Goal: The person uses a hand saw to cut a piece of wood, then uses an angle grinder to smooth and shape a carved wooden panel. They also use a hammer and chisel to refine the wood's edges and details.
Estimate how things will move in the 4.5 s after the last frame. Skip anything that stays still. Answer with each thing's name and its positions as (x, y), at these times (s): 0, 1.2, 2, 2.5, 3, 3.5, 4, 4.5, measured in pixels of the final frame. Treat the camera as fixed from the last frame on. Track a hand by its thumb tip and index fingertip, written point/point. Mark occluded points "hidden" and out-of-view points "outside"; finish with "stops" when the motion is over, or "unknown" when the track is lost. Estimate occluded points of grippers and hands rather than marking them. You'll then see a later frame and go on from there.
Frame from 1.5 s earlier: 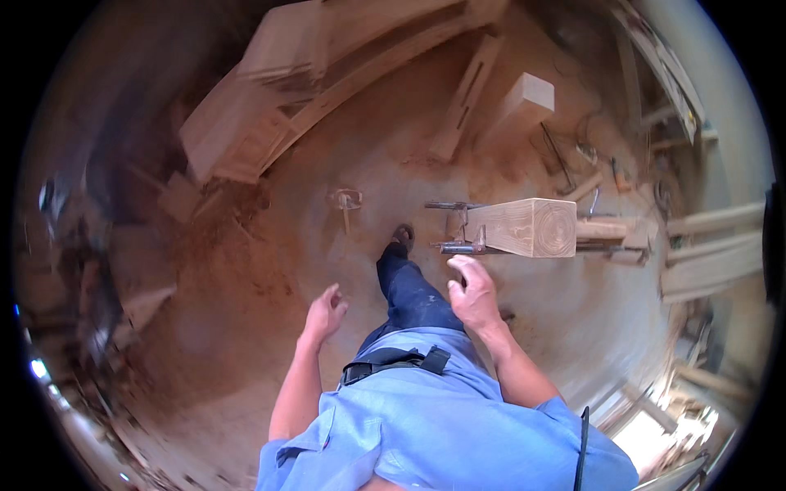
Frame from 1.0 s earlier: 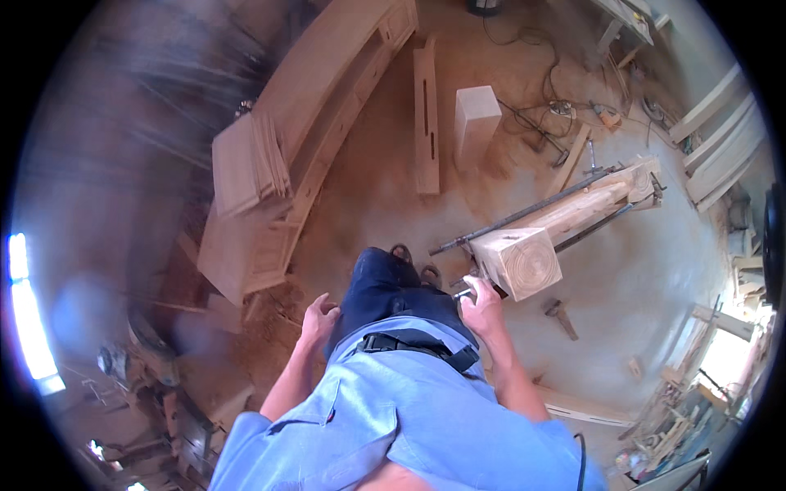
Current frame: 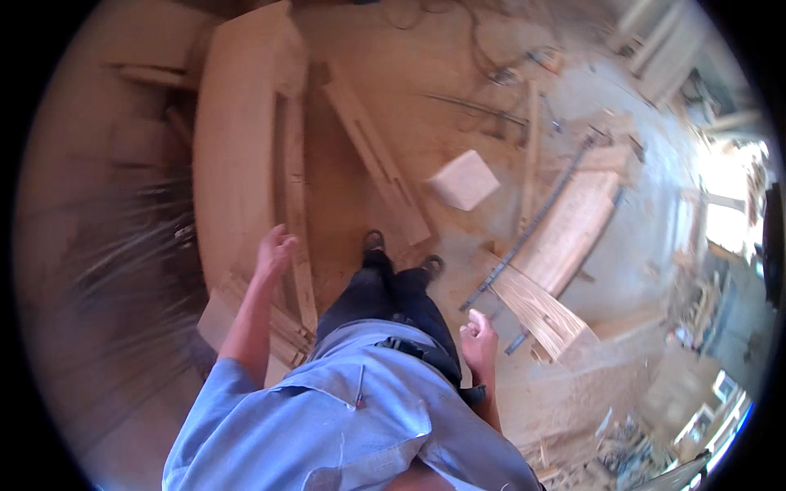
wooden post with two mortise slots: (375, 157) (364, 161) (357, 161) (366, 176) (386, 212) (391, 261) (411, 304) (426, 378)
left hand: (294, 240)/(281, 226) (354, 85)/(343, 96) (332, 88)/(314, 87) (331, 134)/(321, 107) (354, 215)/(369, 161) (407, 287)/(418, 267) (436, 365)/(452, 345) (447, 444)/(465, 436)
right hand: (465, 328)/(473, 311) (498, 196)/(509, 208) (469, 170)/(484, 168) (461, 148)/(479, 143) (372, 175)/(398, 170) (421, 307)/(434, 296) (437, 383)/(441, 378) (435, 455)/(437, 454)

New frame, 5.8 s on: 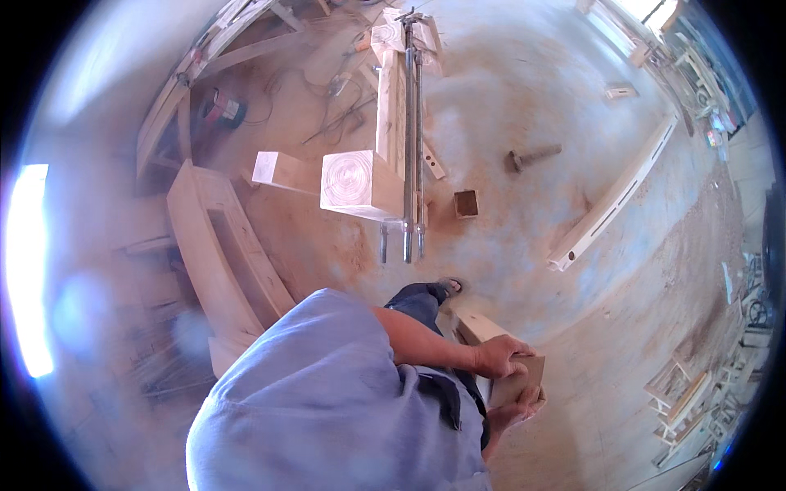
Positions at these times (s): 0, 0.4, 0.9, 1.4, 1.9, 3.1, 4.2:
wooden post with two mortise slots: (494, 347) (532, 348) (570, 215) (538, 84) (538, 57) outside (531, 19)
left hand: (522, 372)/(534, 354) (545, 333)/(547, 321) (578, 203)/(575, 195) (574, 92)/(569, 89) (543, 32)/(534, 37) outside (557, 7)/(556, 20)
right hand: (537, 388)/(535, 381) (567, 342)/(557, 331) (605, 209)/(596, 200) (591, 102)/(579, 102) (551, 41)/(542, 48) outside outside/(542, 12)

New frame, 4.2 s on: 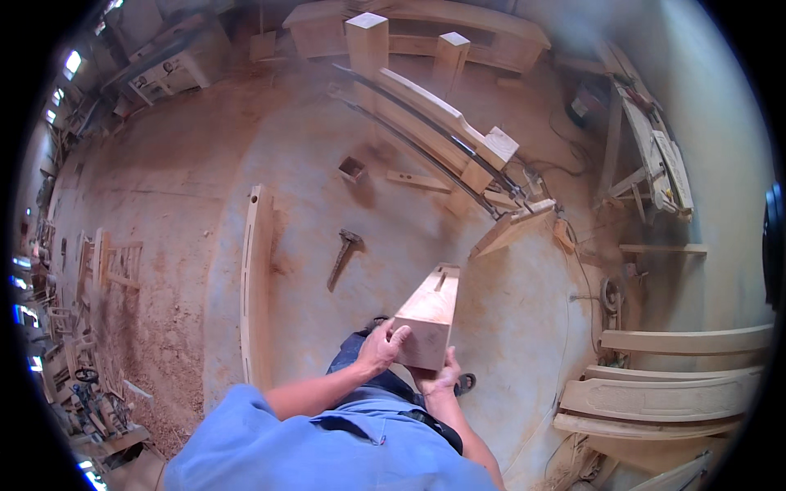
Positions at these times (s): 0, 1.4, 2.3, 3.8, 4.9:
wooden post with two mortise slots: (431, 309) (420, 380) (391, 348) (414, 323) (414, 323)
left hand: (409, 330)/(402, 322) (403, 439)/(366, 426) (306, 355)/(299, 350) (391, 428)/(379, 411) (384, 472)/(376, 463)
right hand: (452, 346)/(430, 335) (422, 405)/(414, 403) (440, 426)/(443, 413) (504, 437)/(506, 428) (517, 468)/(516, 464)

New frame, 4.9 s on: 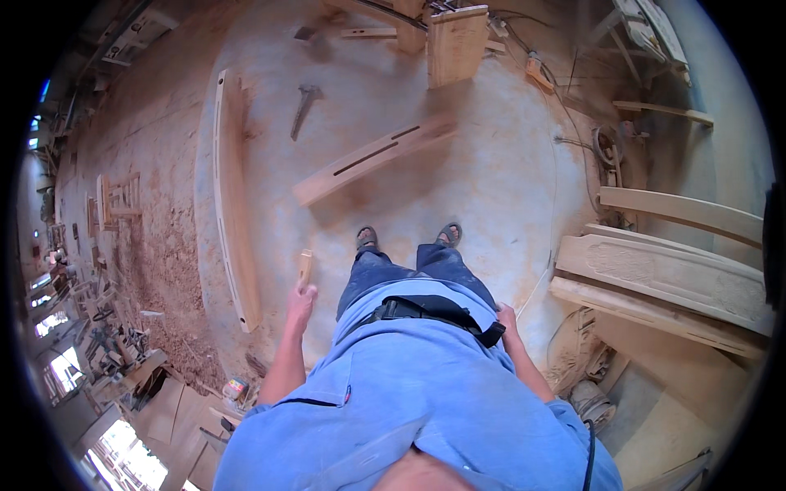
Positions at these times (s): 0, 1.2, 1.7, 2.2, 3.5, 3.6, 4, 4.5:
right hand: (490, 309)/(491, 306) (538, 294)/(538, 290) (572, 241)/(570, 239) (598, 169)/(593, 164) (597, 184)/(595, 181) (602, 171)/(599, 169) (600, 142)/(598, 142) (552, 124)/(551, 123)

